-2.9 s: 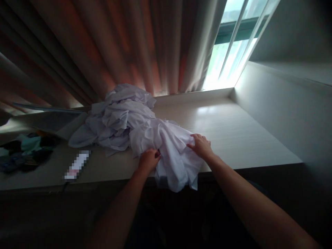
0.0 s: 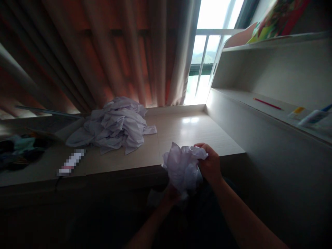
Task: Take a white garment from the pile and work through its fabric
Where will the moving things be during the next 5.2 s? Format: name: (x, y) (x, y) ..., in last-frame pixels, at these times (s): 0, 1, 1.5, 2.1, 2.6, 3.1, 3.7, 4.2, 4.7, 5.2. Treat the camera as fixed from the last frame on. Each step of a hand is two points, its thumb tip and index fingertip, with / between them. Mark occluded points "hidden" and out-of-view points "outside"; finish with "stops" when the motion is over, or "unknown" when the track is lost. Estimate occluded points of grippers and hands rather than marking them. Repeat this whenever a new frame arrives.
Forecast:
white shirt: (183, 169) (165, 180) (152, 187) (161, 173) (162, 158) (140, 178) (87, 209) (115, 176) (150, 145) (163, 130)
left hand: (182, 199)/(177, 190) (123, 161)/(123, 164) (106, 154)/(104, 156) (123, 135)/(125, 138) (114, 141)/(114, 139) (93, 130)/(88, 134) (65, 140)/(53, 145) (75, 122)/(76, 125) (96, 97)/(93, 103) (124, 86)/(119, 92)
right hand: (195, 154)/(199, 157) (206, 179)/(195, 169) (193, 180)/(198, 186) (206, 127)/(204, 135) (222, 125)/(215, 122) (213, 127)/(210, 130) (137, 185)/(141, 166) (152, 172)/(152, 180) (199, 102)/(198, 108) (204, 86)/(208, 96)

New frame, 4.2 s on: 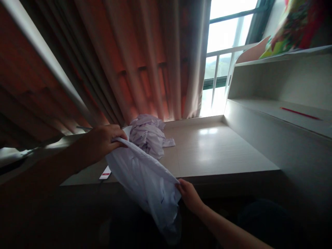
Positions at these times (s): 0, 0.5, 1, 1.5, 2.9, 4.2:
white shirt: (148, 183) (174, 159) (184, 146) (183, 145) (181, 154) (181, 159)
left hand: (128, 144)/(127, 145) (136, 124)/(133, 127) (152, 112)/(147, 116) (157, 122)/(151, 122) (181, 144)/(179, 145) (181, 146)/(181, 148)
right hand: (175, 184)/(175, 191) (215, 122)/(214, 127) (218, 107)/(223, 115) (206, 117)/(209, 116) (183, 143)/(181, 143) (181, 148)/(182, 146)

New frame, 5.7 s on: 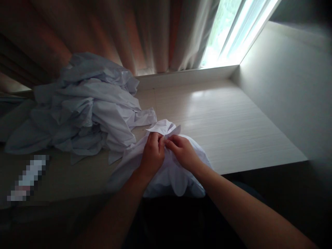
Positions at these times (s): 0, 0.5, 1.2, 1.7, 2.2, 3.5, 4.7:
left hand: (163, 139)/(164, 142) (166, 138)/(165, 142) (162, 141)/(162, 143) (164, 142)/(162, 145) (164, 143)/(162, 146) (163, 145)/(160, 150) (166, 148)/(162, 151)
right hand: (165, 141)/(167, 147) (165, 141)/(166, 147) (163, 143)/(167, 149) (163, 143)/(166, 148) (164, 144)/(166, 149) (165, 147)/(166, 151) (168, 148)/(166, 151)

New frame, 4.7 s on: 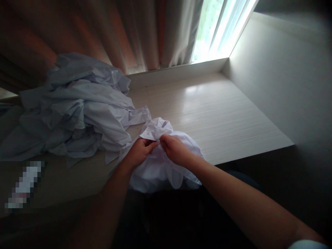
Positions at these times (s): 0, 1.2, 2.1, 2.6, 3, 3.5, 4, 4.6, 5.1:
left hand: (160, 144)/(157, 148) (163, 142)/(159, 145) (164, 148)/(163, 147) (160, 139)/(160, 141) (163, 137)/(161, 140) (161, 136)/(160, 140) (162, 137)/(160, 140) (163, 141)/(163, 142) (165, 139)/(164, 143)
right hand: (162, 143)/(161, 147) (163, 141)/(163, 146) (162, 148)/(160, 152) (159, 142)/(163, 143) (163, 142)/(164, 143) stops

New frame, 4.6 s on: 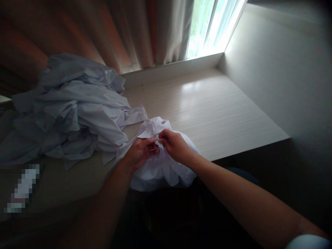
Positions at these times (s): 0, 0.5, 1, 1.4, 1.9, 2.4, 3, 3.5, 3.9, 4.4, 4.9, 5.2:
left hand: (158, 140)/(158, 140) (159, 137)/(160, 142) (159, 139)/(160, 142) (160, 139)/(160, 143) (160, 141)/(159, 144) (160, 142)/(159, 145) (159, 143)/(158, 146) (159, 144)/(157, 147) (160, 144)/(158, 148) (159, 141)/(157, 148) (156, 139)/(153, 140) (156, 141)/(156, 141)

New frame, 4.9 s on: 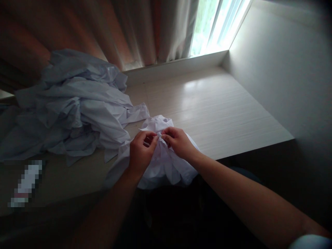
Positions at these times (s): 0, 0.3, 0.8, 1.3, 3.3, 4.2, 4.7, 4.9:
white shirt: (160, 158) (160, 159) (160, 158) (159, 159) (152, 158) (161, 157) (172, 148) (175, 153)
left hand: (159, 137)/(156, 138) (159, 139)/(158, 139) (160, 138)/(158, 140) (162, 139)/(159, 140) (154, 143)/(153, 145) (159, 135)/(155, 137) unknown
right hand: (161, 137)/(162, 139) (161, 137)/(161, 139) (161, 137)/(161, 139) (161, 138)/(161, 139) (153, 231)/(160, 225) (163, 157)/(169, 140) unknown

